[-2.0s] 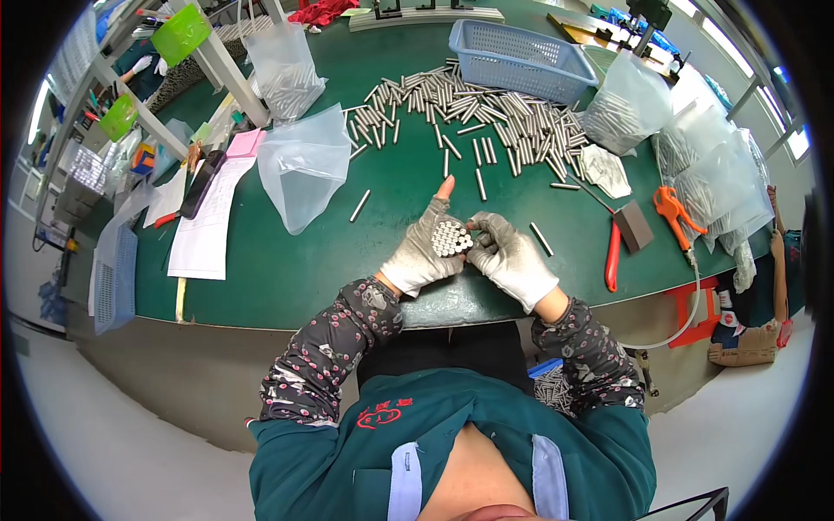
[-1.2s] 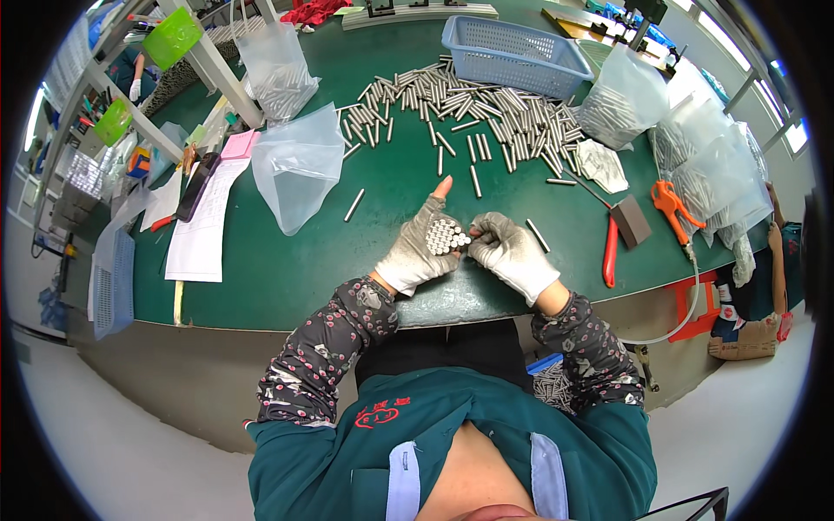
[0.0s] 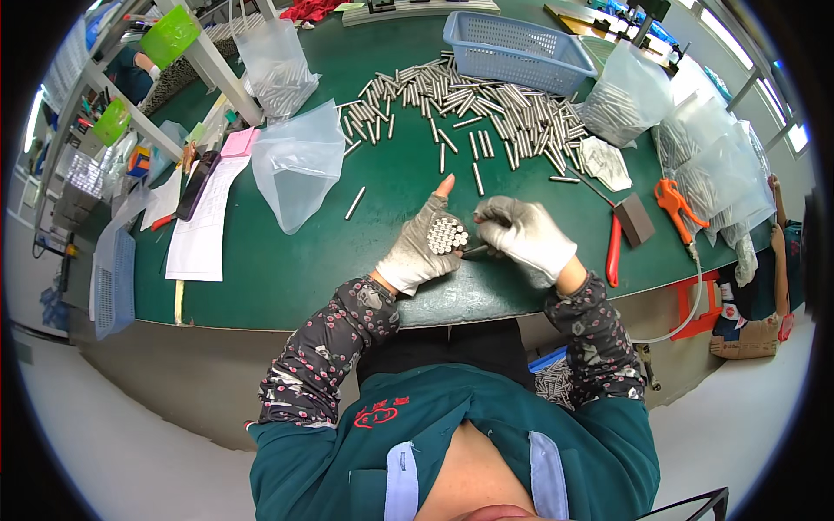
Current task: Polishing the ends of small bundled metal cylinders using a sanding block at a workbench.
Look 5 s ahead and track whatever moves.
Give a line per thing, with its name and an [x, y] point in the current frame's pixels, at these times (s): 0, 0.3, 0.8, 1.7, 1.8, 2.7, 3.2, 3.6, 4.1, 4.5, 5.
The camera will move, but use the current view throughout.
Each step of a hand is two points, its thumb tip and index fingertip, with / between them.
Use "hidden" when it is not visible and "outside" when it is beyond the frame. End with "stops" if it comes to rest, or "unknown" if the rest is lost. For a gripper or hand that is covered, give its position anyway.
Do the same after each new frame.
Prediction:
small metal cylinder: [476, 251] [458, 309] stops
small metal cylinder: hidden hidden hidden hidden hidden hidden [524, 273] [544, 278] stops
right hand: [481, 232]/[477, 222] [483, 256]/[476, 248] [463, 228]/[460, 220] [536, 241]/[535, 238] [540, 228]/[540, 227] [458, 227]/[466, 228] [534, 244]/[535, 241] [479, 224]/[474, 219] [466, 247]/[460, 237] [461, 234]/[457, 212] [533, 256]/[526, 253]

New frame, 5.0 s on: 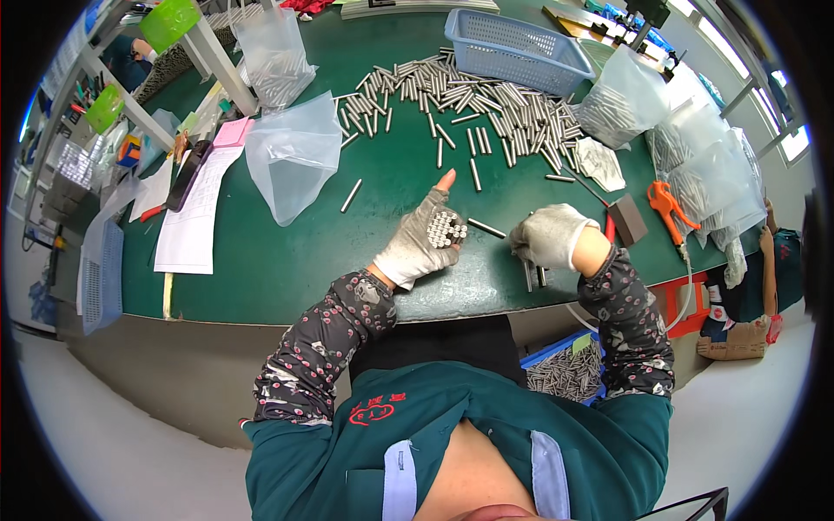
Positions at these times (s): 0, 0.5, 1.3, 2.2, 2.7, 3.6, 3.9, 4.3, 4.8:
small metal cylinder: [486, 228] [487, 211] hidden hidden hidden hidden hidden hidden hidden
right hand: [527, 252]/[520, 250] [506, 215]/[504, 206] [460, 229]/[457, 223] [449, 246]/[444, 233] [471, 230]/[459, 216] [457, 238]/[450, 223] [445, 238]/[439, 230] [452, 235]/[444, 221] [507, 206]/[504, 203]

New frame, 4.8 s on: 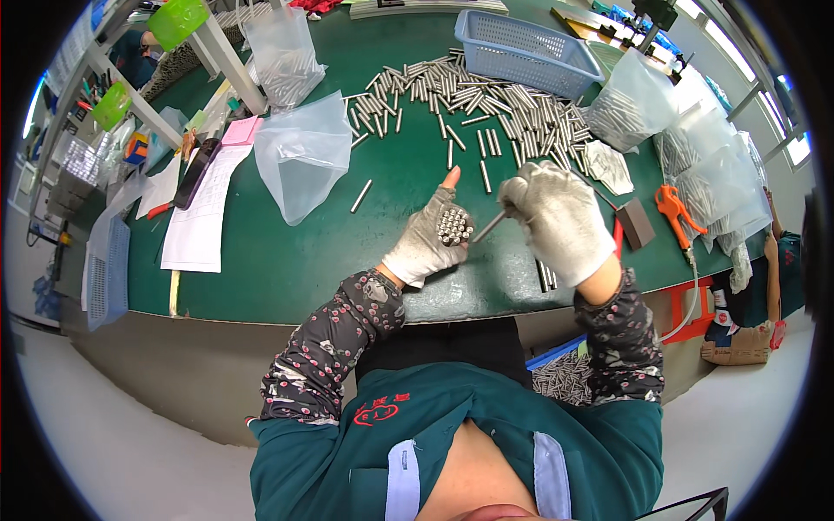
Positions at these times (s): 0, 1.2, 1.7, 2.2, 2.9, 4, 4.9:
small metal cylinder: [490, 227] [535, 284] [535, 284] hidden hidden hidden hidden
right hand: [518, 209]/[515, 206] [478, 216]/[477, 208] [471, 220]/[470, 210] [466, 226]/[463, 214] [523, 265]/[521, 261] [464, 207]/[465, 200] [466, 214]/[462, 208]

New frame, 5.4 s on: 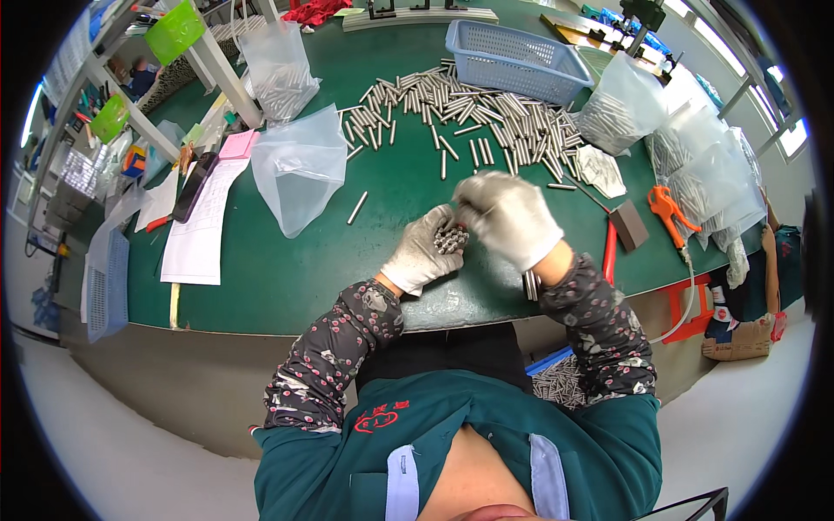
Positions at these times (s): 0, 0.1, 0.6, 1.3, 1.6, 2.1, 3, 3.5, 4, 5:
small metal cylinder: [452, 221] [463, 212] [519, 286] hidden hidden hidden hidden hidden hidden hidden
left hand: [460, 256]/[460, 221] [460, 256]/[460, 222] [456, 261]/[445, 184] [448, 274]/[444, 222] [454, 281]/[453, 224] [456, 269]/[446, 214] [453, 263]/[448, 216] [454, 258]/[453, 222] [459, 262]/[452, 222] [452, 264]/[446, 220]
right hand: [466, 210]/[468, 198] [483, 203]/[485, 196] [472, 249]/[469, 221] [448, 257]/[444, 227] [450, 255]/[445, 222] [452, 249]/[452, 220] [457, 249]/[452, 222] [439, 240]/[434, 229] [449, 236]/[447, 225] [457, 251]/[459, 240]

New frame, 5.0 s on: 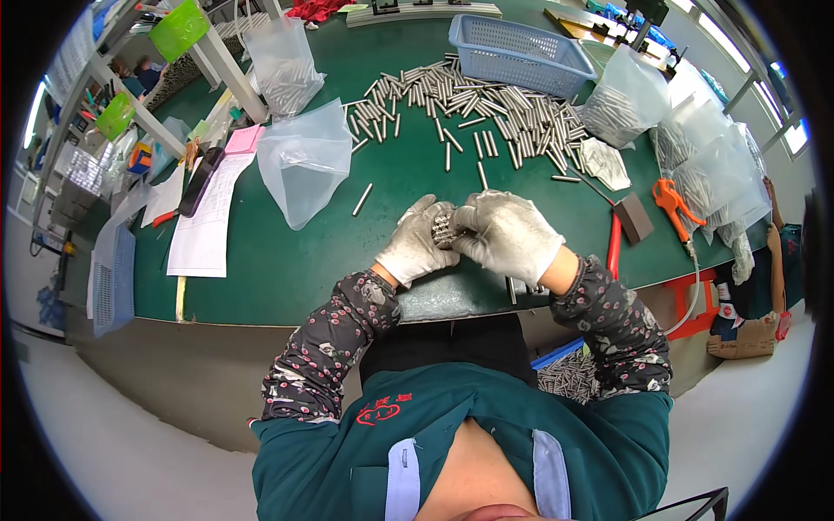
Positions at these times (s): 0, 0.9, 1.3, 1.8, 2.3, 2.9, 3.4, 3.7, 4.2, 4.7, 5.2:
small metal cylinder: hidden hidden hidden hidden hidden [455, 219] [498, 201] [493, 203] [493, 205] hidden hidden
left hand: [459, 256]/[453, 212] [463, 250]/[467, 217] [466, 248]/[463, 208] [464, 248]/[464, 209] [467, 252]/[466, 206] [460, 254]/[456, 212] [449, 253]/[444, 213] [445, 253]/[441, 214] [442, 254]/[441, 217] [441, 254]/[438, 199] [447, 254]/[446, 206]
right hand: [463, 241]/[465, 230] [448, 237]/[451, 228] [452, 235]/[456, 227] [453, 230]/[454, 222] [450, 237]/[452, 229] [463, 219]/[460, 204] [489, 214]/[496, 203] [489, 216]/[489, 204] [487, 222]/[489, 211] [509, 252]/[513, 244] [482, 241]/[480, 230]

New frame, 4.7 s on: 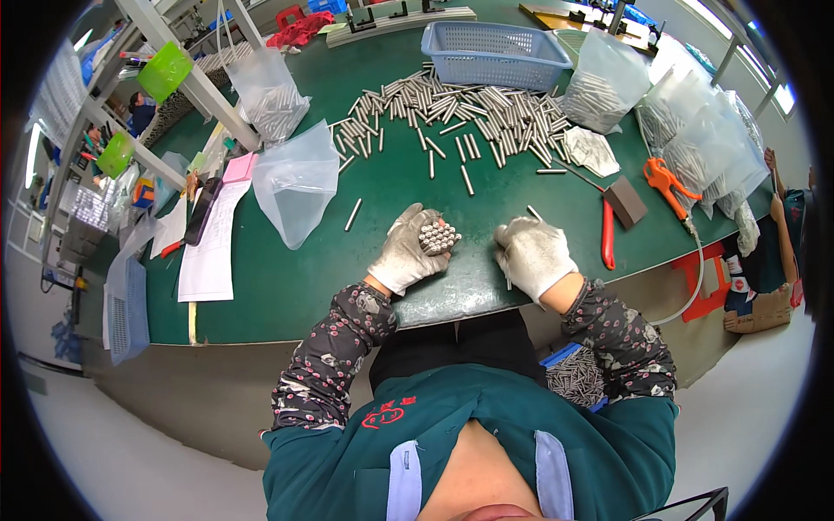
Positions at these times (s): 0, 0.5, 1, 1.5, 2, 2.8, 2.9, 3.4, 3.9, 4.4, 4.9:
small metal cylinder: hidden hidden hidden hidden [437, 223] [472, 277] [472, 277] [472, 277] [441, 295] [499, 252] hidden
left hand: [437, 261]/[428, 207] [442, 260]/[436, 213] [451, 261]/[444, 220] [455, 259]/[444, 219] [452, 261]/[444, 221] [452, 261]/[443, 215] [454, 263]/[445, 219] [444, 265]/[442, 219] [443, 267]/[426, 205] [432, 270]/[429, 213] [437, 271]/[438, 214]
right hand: [500, 251]/[504, 243] [470, 243]/[469, 233] [438, 228]/[435, 220] [445, 231]/[443, 224] [455, 209]/[458, 201] [436, 227]/[435, 215] [429, 230]/[428, 218] [505, 246]/[501, 242] [458, 293]/[453, 288] [518, 275]/[508, 264] [484, 249]/[476, 238]

